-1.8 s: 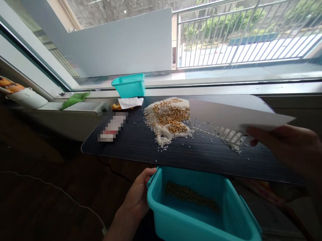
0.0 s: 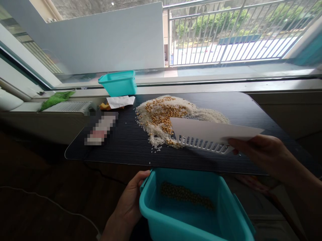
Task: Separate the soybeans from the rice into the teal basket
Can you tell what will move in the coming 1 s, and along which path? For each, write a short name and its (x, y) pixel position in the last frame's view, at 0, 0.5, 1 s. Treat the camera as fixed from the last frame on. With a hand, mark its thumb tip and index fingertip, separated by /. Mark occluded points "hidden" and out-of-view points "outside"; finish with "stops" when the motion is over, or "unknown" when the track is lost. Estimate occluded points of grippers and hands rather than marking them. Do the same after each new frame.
white slotted plastic scraper: (211, 135) (210, 139) (213, 142)
left hand: (151, 172)/(147, 178) (150, 172)/(142, 181) (150, 172)/(140, 181)

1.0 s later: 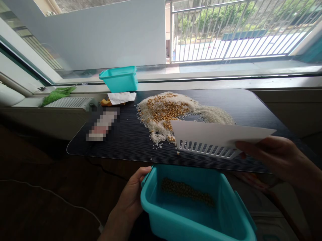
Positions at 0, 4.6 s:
white slotted plastic scraper: (216, 139) (208, 135)
right hand: (238, 143)/(236, 147) (227, 142)/(228, 145)

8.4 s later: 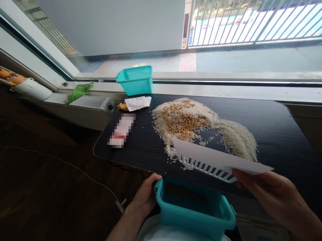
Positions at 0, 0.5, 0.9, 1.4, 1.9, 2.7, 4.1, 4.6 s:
white slotted plastic scraper: (216, 161) (215, 159) (219, 160) (217, 167) (204, 169) (223, 155) (201, 161) (241, 158)
right hand: (229, 171)/(230, 178) (229, 167)/(230, 172) (231, 172)/(232, 177) (235, 180)/(231, 178) (222, 180)/(218, 177) (235, 169)/(235, 174) (216, 168)/(219, 172) (252, 175)/(255, 180)

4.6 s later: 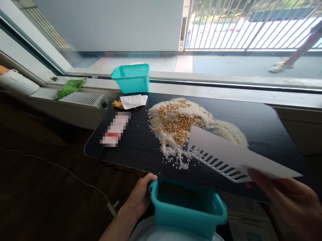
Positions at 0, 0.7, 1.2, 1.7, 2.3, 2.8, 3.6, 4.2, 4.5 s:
white slotted plastic scraper: (234, 157) (222, 152) (215, 143) (204, 151) (220, 159) (217, 162) (210, 151) (219, 163) (219, 167)
right hand: (244, 172)/(247, 178) (234, 166)/(232, 164) (228, 154)/(226, 154) (219, 161)/(216, 161) (233, 170)/(233, 175) (232, 171)/(231, 174) (222, 162)/(222, 165) (234, 173)/(231, 174) (234, 175)/(231, 176)

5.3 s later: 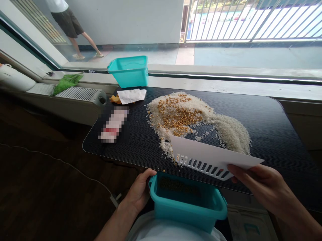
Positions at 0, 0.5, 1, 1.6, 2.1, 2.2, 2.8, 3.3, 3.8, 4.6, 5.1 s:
white slotted plastic scraper: (211, 157) (201, 164) (185, 159) (218, 154) (206, 160) (203, 161) (211, 152) (209, 155) (196, 160) (210, 153) (208, 154)
left hand: (157, 172)/(158, 171) (159, 172)/(157, 174) (160, 172)/(158, 174) (159, 171)/(157, 173) (159, 171)/(157, 174) (160, 171)/(157, 176) (160, 171)/(156, 175) (159, 171)/(154, 176) (159, 171)/(156, 176) (160, 171)/(157, 174) (159, 171)/(158, 173)
right hand: (228, 167)/(226, 168) (219, 173)/(217, 175) (200, 167)/(197, 167) (235, 166)/(231, 168) (222, 168)/(220, 170) (217, 170)/(214, 171) (224, 162)/(228, 172) (222, 164)/(224, 171) (212, 169)/(209, 171) (224, 163)/(230, 175) (222, 164)/(226, 173)

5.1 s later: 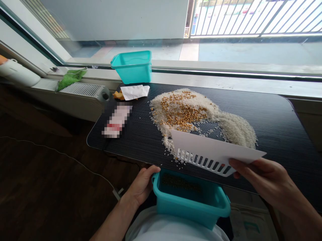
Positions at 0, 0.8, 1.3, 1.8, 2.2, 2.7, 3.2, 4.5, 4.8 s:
white slotted plastic scraper: (212, 152) (207, 155) (202, 168) (217, 172) (237, 170) (268, 148) (241, 156) (177, 157) (224, 148)
left hand: (162, 167)/(161, 169) (161, 168)/(154, 176) (161, 168)/(157, 175) (162, 167)/(159, 170) (163, 168)/(160, 170) (162, 167)/(158, 172) (163, 168)/(161, 169) (153, 165)/(157, 167) (160, 167)/(158, 170)
right hand: (227, 162)/(231, 171) (224, 165)/(223, 169) (213, 180)/(213, 187) (226, 188)/(220, 181) (244, 190)/(237, 187) (274, 167)/(269, 168) (257, 174)/(251, 174) (194, 160)/(193, 169) (238, 162)/(236, 161)

